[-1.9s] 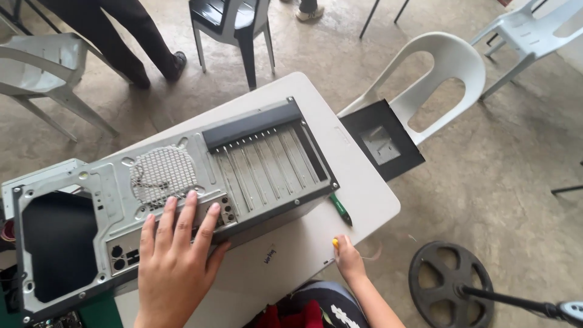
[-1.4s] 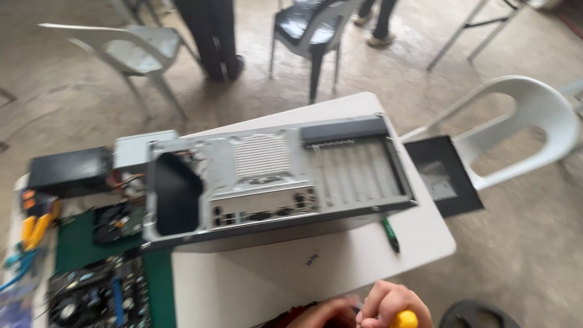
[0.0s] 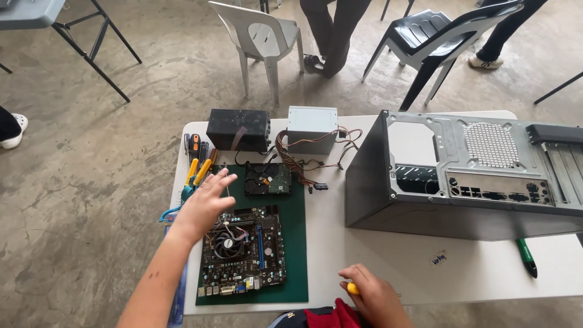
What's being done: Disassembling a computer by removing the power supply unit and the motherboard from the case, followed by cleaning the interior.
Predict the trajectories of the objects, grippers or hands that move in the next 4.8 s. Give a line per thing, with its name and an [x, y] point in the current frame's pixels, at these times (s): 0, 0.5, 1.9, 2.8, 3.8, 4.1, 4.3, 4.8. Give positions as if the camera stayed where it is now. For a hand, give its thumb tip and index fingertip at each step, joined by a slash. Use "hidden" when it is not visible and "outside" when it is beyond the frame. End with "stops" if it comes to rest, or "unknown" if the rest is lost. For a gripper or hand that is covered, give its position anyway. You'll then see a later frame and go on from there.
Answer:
black and grey computer case: [469, 178] [469, 178] [482, 180] [479, 189] [476, 186] [464, 186] [463, 182] [479, 185]
yellow-handled screwdriver: [353, 288] [351, 277] [433, 263] stops
green-handled paintbrush: [527, 256] [527, 256] [529, 251] outside outside outside outside [499, 132]
thin pale cable: [228, 182] [220, 180] [253, 174] stops
left hand: [216, 204]/[225, 208] [189, 207]/[221, 194] [387, 208]/[366, 177] [417, 242]/[405, 216] [419, 238]/[404, 216] [409, 239]/[396, 217] [405, 238]/[393, 214] [414, 242]/[400, 212]
right hand: [344, 286]/[341, 277] [349, 290]/[344, 272] [523, 260]/[530, 262] outside outside outside outside [460, 135]/[470, 131]

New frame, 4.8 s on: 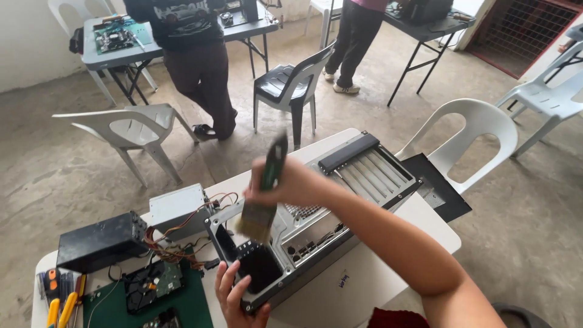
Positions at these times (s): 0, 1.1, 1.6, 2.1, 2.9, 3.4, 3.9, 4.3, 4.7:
black and grey computer case: [310, 219] [305, 221] [305, 221] [305, 222] [307, 222] [303, 216] [299, 214] [297, 209] [297, 204]
green-handled paintbrush: [265, 190] [388, 185] [408, 225] [326, 278] [398, 264] [442, 241] [393, 245] [364, 262] [305, 321]
left hand: [265, 304]/[248, 278] [261, 309]/[229, 283] unknown
right hand: [249, 198]/[256, 192] [377, 183]/[383, 186] [387, 229]/[392, 233] [335, 313]/[328, 310] [404, 256]/[401, 256] [455, 243]/[458, 245] [393, 240]/[392, 243] [366, 255]/[369, 261] [302, 326]/[298, 318]

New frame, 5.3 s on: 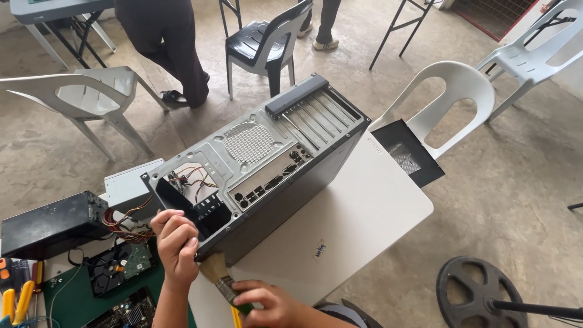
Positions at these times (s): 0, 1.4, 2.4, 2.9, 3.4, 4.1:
black and grey computer case: [260, 169] [257, 173] [335, 152] [327, 168] [327, 179] [342, 179]
green-handled paintbrush: [232, 292] [280, 278] [376, 241] [411, 254] [405, 238] [420, 264]
left hand: [190, 240]/[195, 247] [186, 246]/[190, 256] [362, 252]/[333, 257] [294, 179]/[278, 160] [285, 213]/[276, 195] [353, 245]/[362, 245]
right hand: [242, 327]/[248, 325] [276, 283]/[276, 285] [375, 234]/[380, 233] [407, 241]/[405, 236] [388, 228]/[377, 216] [402, 261]/[395, 222]

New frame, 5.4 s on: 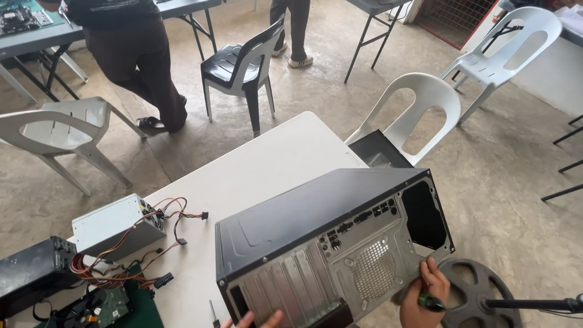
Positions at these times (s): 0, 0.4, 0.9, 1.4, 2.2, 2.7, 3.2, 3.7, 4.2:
black and grey computer case: [330, 251] [314, 224] [300, 213] [292, 212] stops
yellow-handled screwdriver: [215, 318] [215, 318] [215, 318] outside outside outside outside outside outside
green-handled paintbrush: [424, 301] [378, 292] [351, 294] outside outside stops
right hand: [420, 277]/[422, 264] [374, 274]/[378, 258] [345, 270]/[344, 261] outside outside [295, 327]/[288, 316] [292, 325]/[285, 315] outside/[282, 315] outside/[276, 326]

